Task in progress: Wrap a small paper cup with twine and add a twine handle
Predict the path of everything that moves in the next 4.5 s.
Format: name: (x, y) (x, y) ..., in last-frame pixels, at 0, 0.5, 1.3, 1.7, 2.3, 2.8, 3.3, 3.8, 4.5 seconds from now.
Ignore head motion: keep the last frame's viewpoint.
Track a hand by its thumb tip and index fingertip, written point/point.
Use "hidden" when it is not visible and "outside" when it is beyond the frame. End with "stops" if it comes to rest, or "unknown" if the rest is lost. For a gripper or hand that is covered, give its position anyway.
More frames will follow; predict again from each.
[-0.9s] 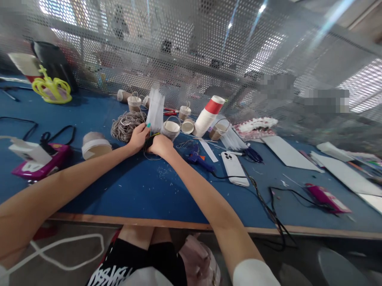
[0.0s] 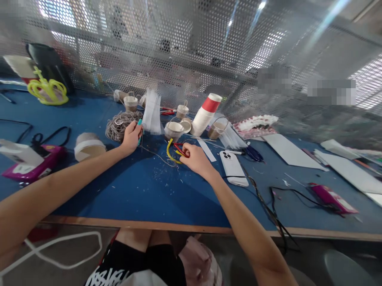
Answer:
red and yellow scissors: (175, 149) (174, 147) (190, 137) (186, 153) (179, 161) (182, 159) (188, 157) (185, 161) (183, 160)
loose length of twine: (156, 156) (161, 159) (174, 171) (169, 166) (163, 164) (163, 164) (172, 173) (171, 171) (169, 169)
left hand: (142, 123)/(141, 130) (154, 129)/(153, 134) (169, 144)/(165, 149) (164, 140)/(164, 147) (162, 142)/(160, 151) (162, 148)/(157, 154) (159, 142)/(159, 148) stops
right hand: (183, 157)/(186, 156) (174, 156)/(178, 155) (187, 145)/(190, 146) (171, 157)/(178, 161) (176, 151)/(175, 172) (183, 144)/(177, 167) (189, 141)/(191, 166) (182, 144)/(183, 170) (177, 146)/(178, 168)

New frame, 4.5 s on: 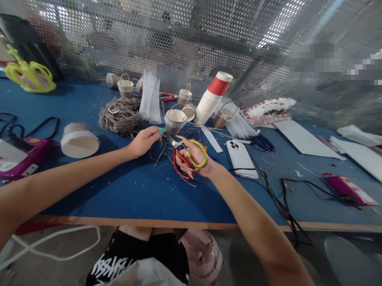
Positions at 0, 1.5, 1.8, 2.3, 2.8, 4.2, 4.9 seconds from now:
red and yellow scissors: (186, 152) (183, 146) (182, 145) (182, 147) (182, 147) (212, 134) (235, 128)
twine-wrapped cup with handle: (175, 121) (175, 121) (175, 121) (175, 121) (175, 121) (175, 121) (183, 118)
loose length of twine: (170, 161) (176, 168) stops
left hand: (161, 132)/(160, 141) (166, 134)/(163, 139) (162, 134)/(159, 139) (166, 136)/(159, 143) (166, 137)/(159, 144) (159, 133)/(164, 132) (176, 128)/(179, 109)
right hand: (179, 136)/(180, 161) (184, 127)/(185, 154) (184, 127)/(184, 154) (182, 128)/(184, 155) (186, 128)/(184, 154) (222, 115)/(207, 141) (243, 115)/(225, 131)

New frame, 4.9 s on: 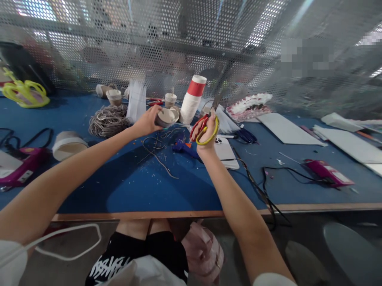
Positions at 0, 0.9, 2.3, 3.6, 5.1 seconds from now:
red and yellow scissors: (208, 123) (196, 129) stops
twine-wrapped cup with handle: (165, 118) (136, 132) stops
left hand: (161, 128)/(163, 111) (155, 140)/(165, 146) (149, 142)/(163, 144) (144, 141)/(156, 146) (103, 46)/(101, 48)
right hand: (212, 111)/(200, 127) (201, 114)/(190, 132) (199, 113)/(188, 131) (198, 114)/(188, 133) (167, 133)/(182, 133)

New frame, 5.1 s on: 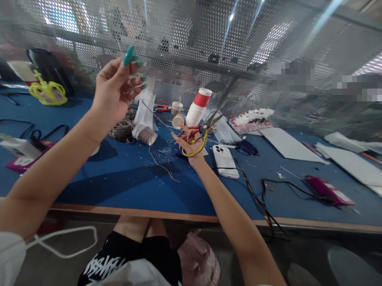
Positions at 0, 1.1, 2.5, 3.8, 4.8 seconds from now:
red and yellow scissors: (198, 137) (173, 144) (182, 145) (182, 144) (178, 147)
left hand: (129, 62)/(127, 64) (138, 94)/(143, 92) (161, 125)/(165, 123) (164, 127)/(167, 128) (161, 130)/(167, 132)
right hand: (173, 138)/(186, 140) (154, 147)/(171, 149) (172, 136)/(173, 152) (170, 137)/(175, 148) (166, 140)/(174, 153)

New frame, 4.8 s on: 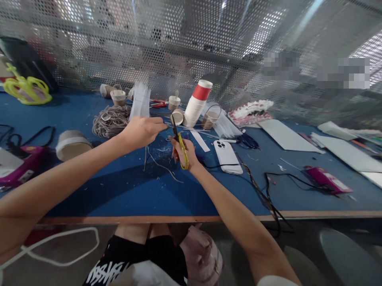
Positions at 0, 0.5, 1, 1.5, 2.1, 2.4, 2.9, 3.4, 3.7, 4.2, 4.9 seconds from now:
red and yellow scissors: (180, 145) (180, 145) (180, 145) (183, 144) (171, 146) (161, 130) (156, 124) stops
twine-wrapped cup with handle: (143, 134) (143, 134) (143, 134) (143, 134) (143, 134) (143, 134) (143, 134) (136, 137) (144, 140) (144, 139) (141, 119)
left hand: (161, 128)/(167, 130) (157, 128)/(166, 130) (157, 128)/(165, 130) (160, 121)/(165, 123) (155, 105)/(156, 105) (151, 101)/(151, 101) (140, 96)/(137, 95) (133, 141)/(140, 126) (150, 145)/(158, 131) (148, 139)/(158, 114) (144, 132)/(145, 109)
right hand: (166, 138)/(175, 152) (168, 136)/(176, 154) (169, 137)/(177, 156) (172, 134)/(179, 153) (164, 144)/(169, 152) (162, 130)/(167, 134) (148, 122)/(147, 127) (156, 131)/(161, 138) (166, 126)/(167, 131) unknown

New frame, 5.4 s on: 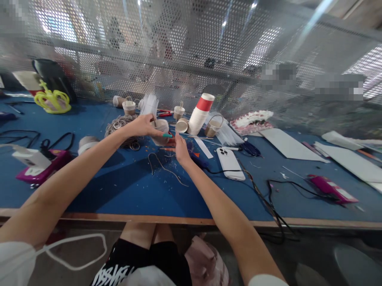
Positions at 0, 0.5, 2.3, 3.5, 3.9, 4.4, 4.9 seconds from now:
twine-wrapped cup with handle: (161, 131) (167, 134) (167, 132) (171, 127) (169, 111) (168, 116) (177, 131)
twine-wrapped cup with white rim: (87, 145) (87, 145) (99, 152) (156, 138) (160, 142) (158, 135) (165, 130)
left hand: (163, 134)/(156, 125) (140, 143)/(146, 125) (112, 149)/(116, 137) (156, 146)/(162, 130) (160, 130)/(158, 119) (159, 145)/(164, 127) (157, 123)/(162, 127)
right hand: (174, 129)/(170, 137) (165, 136)/(170, 136) (160, 142)/(174, 132) (172, 135)/(185, 122) (168, 119)/(180, 106) (169, 118)/(178, 110) (164, 139)/(177, 131)

